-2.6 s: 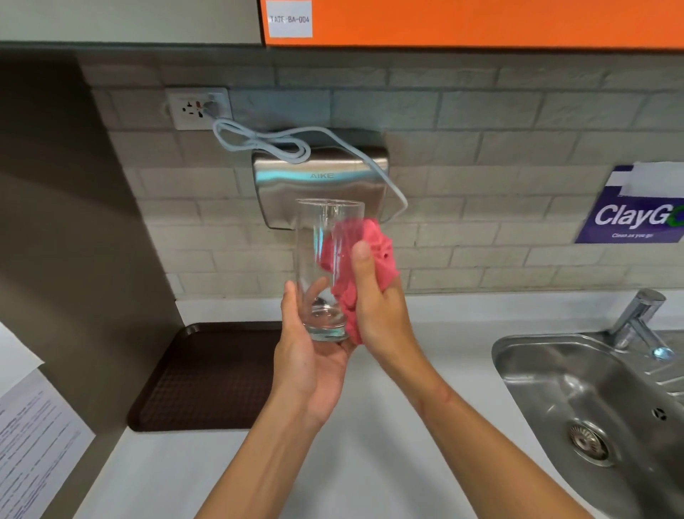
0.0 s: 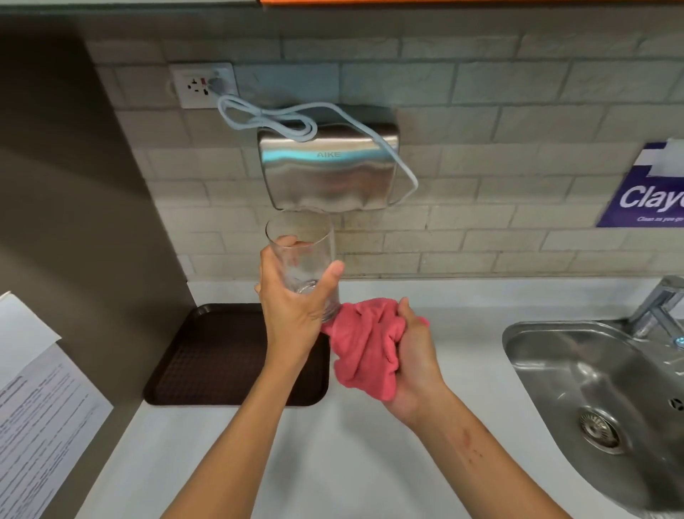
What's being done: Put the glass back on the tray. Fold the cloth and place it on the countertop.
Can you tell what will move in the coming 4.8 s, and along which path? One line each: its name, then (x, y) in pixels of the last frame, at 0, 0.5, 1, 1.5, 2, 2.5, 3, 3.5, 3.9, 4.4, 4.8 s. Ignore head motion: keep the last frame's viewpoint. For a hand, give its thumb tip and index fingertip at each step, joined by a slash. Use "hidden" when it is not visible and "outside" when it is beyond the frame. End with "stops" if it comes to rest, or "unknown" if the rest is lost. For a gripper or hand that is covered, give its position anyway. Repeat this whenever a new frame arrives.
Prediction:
clear drinking glass: (307, 265) (296, 335) (300, 355) (300, 354) (307, 355) stops
pink cloth: (367, 345) (404, 350) (395, 350) (396, 353) (391, 339) (388, 303) (372, 303) (408, 290) (427, 285) (448, 296) (445, 295)
left hand: (339, 260)/(302, 236) (317, 342)/(292, 322) (320, 365)/(295, 347) (321, 366)/(292, 345) (418, 371)/(398, 355) (364, 257)/(368, 268) (359, 256)/(364, 268) (378, 234)/(385, 249) (383, 256)/(366, 247) (420, 245)/(425, 279) (419, 262)/(424, 274)
right hand: (411, 304)/(354, 317) (449, 314)/(386, 327) (436, 315)/(382, 331) (433, 317)/(381, 328) (422, 306)/(375, 337) (462, 279)/(430, 305) (390, 290)/(385, 279) (425, 268)/(443, 268) (437, 252)/(451, 255) (445, 252)/(456, 253) (444, 253)/(455, 255)

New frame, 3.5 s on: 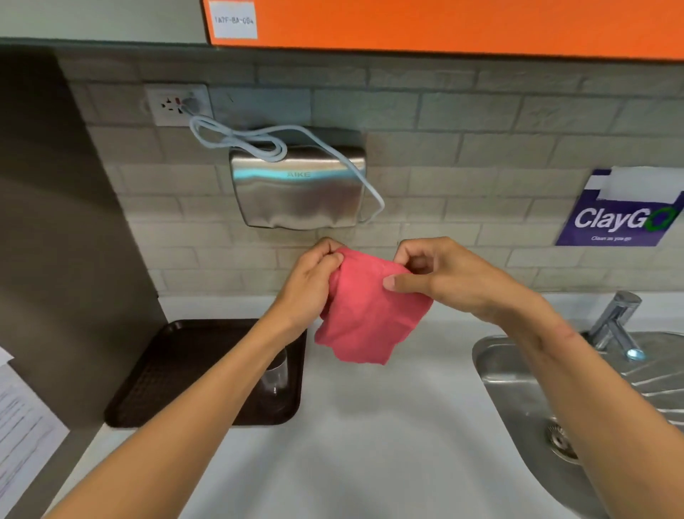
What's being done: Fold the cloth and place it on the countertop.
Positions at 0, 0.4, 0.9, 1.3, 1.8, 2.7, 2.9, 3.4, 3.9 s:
pink cloth: (368, 307) (387, 302) (405, 312) (404, 312) (395, 310) (341, 437) (340, 435) (346, 417) (345, 396)
left hand: (341, 252)/(347, 267) (347, 273)/(330, 265) (382, 263)/(388, 295) (382, 280)/(386, 291) (357, 268)/(372, 264) (313, 419)/(311, 404) (326, 463)/(328, 419) (345, 444)/(333, 392) (341, 420)/(332, 375)
right hand: (384, 286)/(399, 286) (395, 271)/(408, 273) (402, 271)/(411, 272) (401, 271)/(410, 274) (416, 271)/(420, 272) (371, 410)/(373, 395) (341, 453)/(349, 417) (341, 450)/(349, 392) (342, 425)/(344, 376)

